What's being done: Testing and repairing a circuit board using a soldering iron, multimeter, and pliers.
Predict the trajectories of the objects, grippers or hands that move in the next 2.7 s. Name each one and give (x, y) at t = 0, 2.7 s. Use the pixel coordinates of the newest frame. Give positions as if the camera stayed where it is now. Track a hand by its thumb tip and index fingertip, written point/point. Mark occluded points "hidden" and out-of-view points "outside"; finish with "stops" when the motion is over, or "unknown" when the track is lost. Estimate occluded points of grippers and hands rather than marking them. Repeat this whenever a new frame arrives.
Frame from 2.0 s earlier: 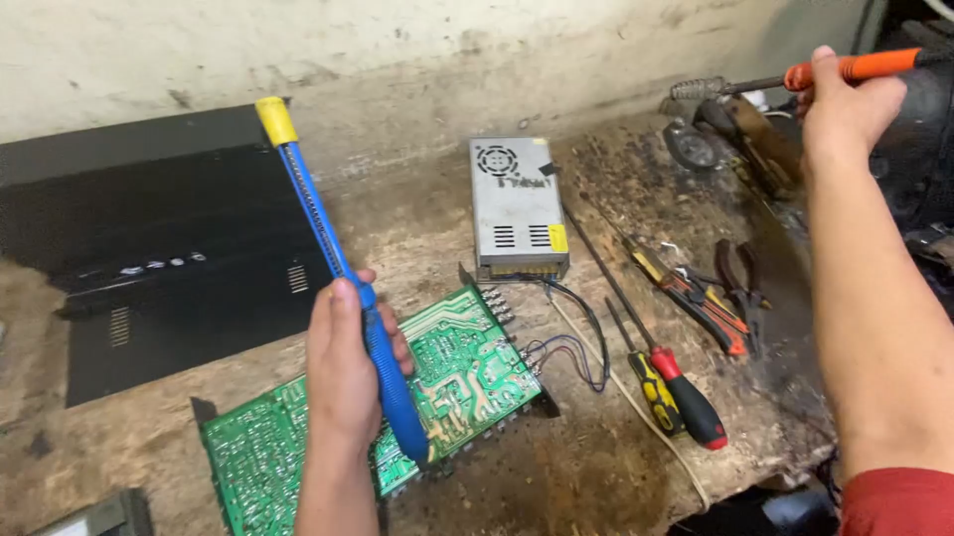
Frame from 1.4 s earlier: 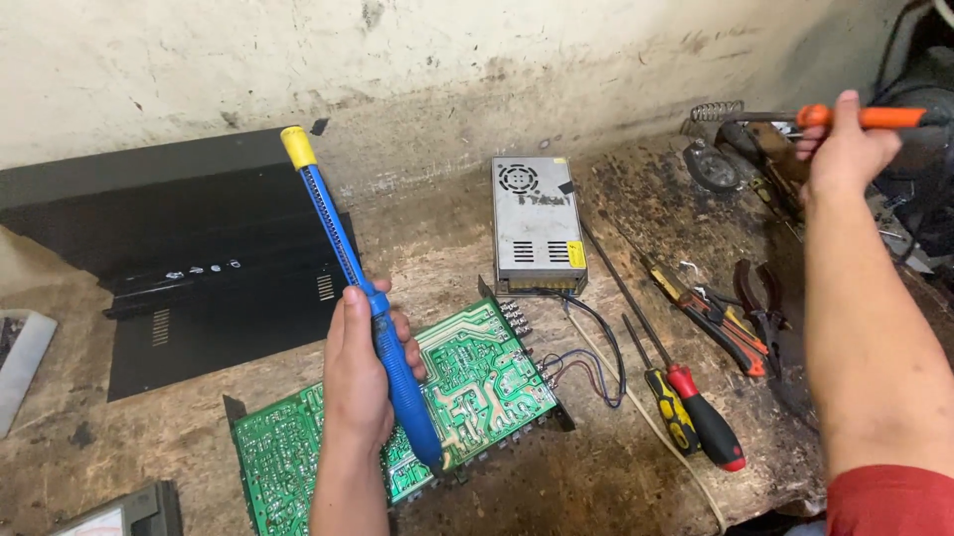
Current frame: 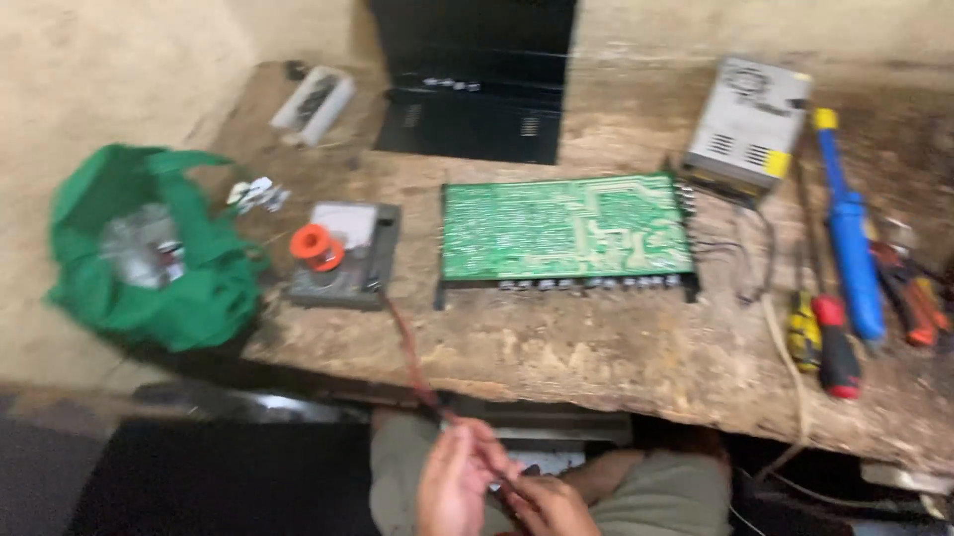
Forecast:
red multimeter probe with lead: (484, 465) (682, 196)
right hand: (508, 499)/(503, 486) (645, 190)/(637, 192)

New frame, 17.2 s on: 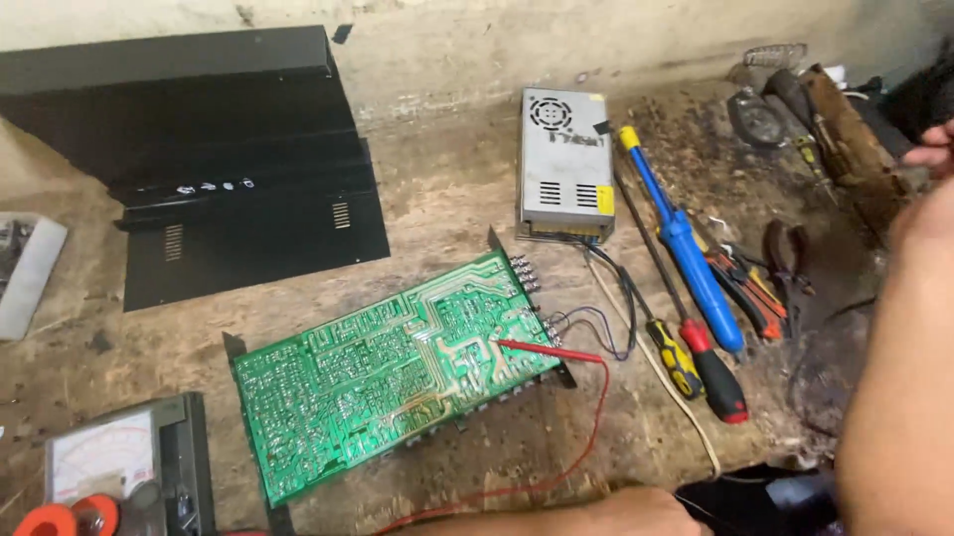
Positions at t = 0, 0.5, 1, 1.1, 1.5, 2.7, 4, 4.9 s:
orange-handled soldering iron: hidden (753, 261) outside outside outside (688, 277) (548, 363) (542, 374)
blue desoldering pump with yellow cap: (678, 235) (677, 217) (522, 432) (479, 505) outside (419, 334) (333, 257) (341, 256)
red multimeter probe with lead: (546, 350) (598, 380) hidden hidden hidden hidden hidden hidden
right hand: outside/(946, 122) (724, 304)/(732, 264) outside outside outside (687, 286)/(707, 271) (541, 376)/(546, 358) (530, 388)/(534, 375)

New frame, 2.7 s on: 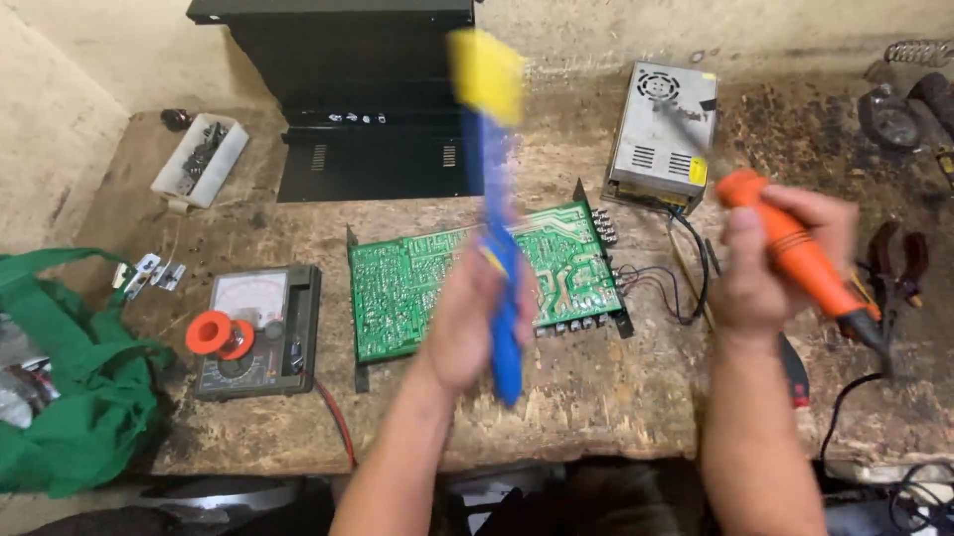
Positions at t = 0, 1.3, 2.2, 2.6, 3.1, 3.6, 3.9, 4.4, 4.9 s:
orange-handled soldering iron: (753, 201) (612, 283) (604, 289) (604, 289) (602, 290) (685, 292) (660, 229) (883, 231) outside
blue desoldering pump with yellow cap: (498, 246) (439, 178) (446, 177) (447, 178) (450, 181) (368, 183) (488, 190) (792, 178) (753, 179)
left hand: (495, 260)/(524, 224) (419, 155)/(434, 132) (429, 155)/(441, 135) (429, 160)/(444, 138) (437, 157)/(450, 143) (352, 161)/(386, 134) (453, 175)/(504, 142) (487, 166)/(477, 116) (488, 159)/(490, 116)
right hand: (750, 209)/(773, 200) (599, 284)/(606, 273) (586, 291)/(592, 283) (587, 290)/(592, 282) (588, 293)/(591, 282) (678, 326)/(692, 281) (606, 284)/(636, 239) (832, 249)/(856, 221) outside

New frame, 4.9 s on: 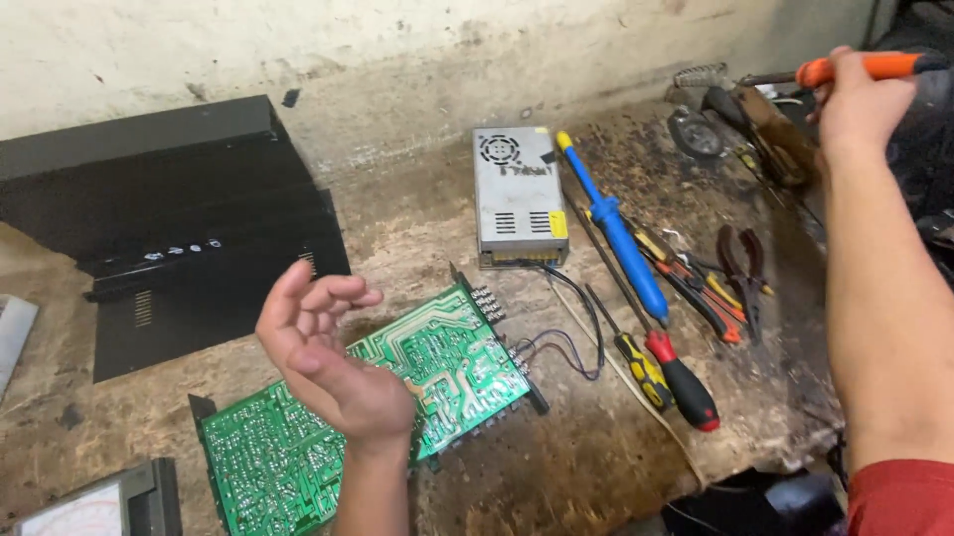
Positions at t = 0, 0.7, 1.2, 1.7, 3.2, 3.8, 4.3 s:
orange-handled soldering iron: (824, 70) (776, 120) (776, 120) (776, 120) hidden hidden hidden
green circuit board with black end brackets: (365, 417) (365, 417) (376, 410) (367, 479) (380, 473) stops
small screwdriver with amber handle: (644, 238) (569, 272) (498, 305) (606, 375) (506, 482) (485, 513) (484, 506)
left hand: (298, 356)/(304, 273) (256, 348)/(234, 315) (236, 465)/(217, 486) outside (453, 491)/(460, 451) (446, 486)/(459, 452) (442, 489)/(460, 453)
right hand: (841, 47)/(839, 71) (642, 231)/(648, 225) (480, 337)/(498, 314) (602, 398)/(583, 398) (528, 530)/(515, 487) outside/(494, 521) outside/(486, 500)

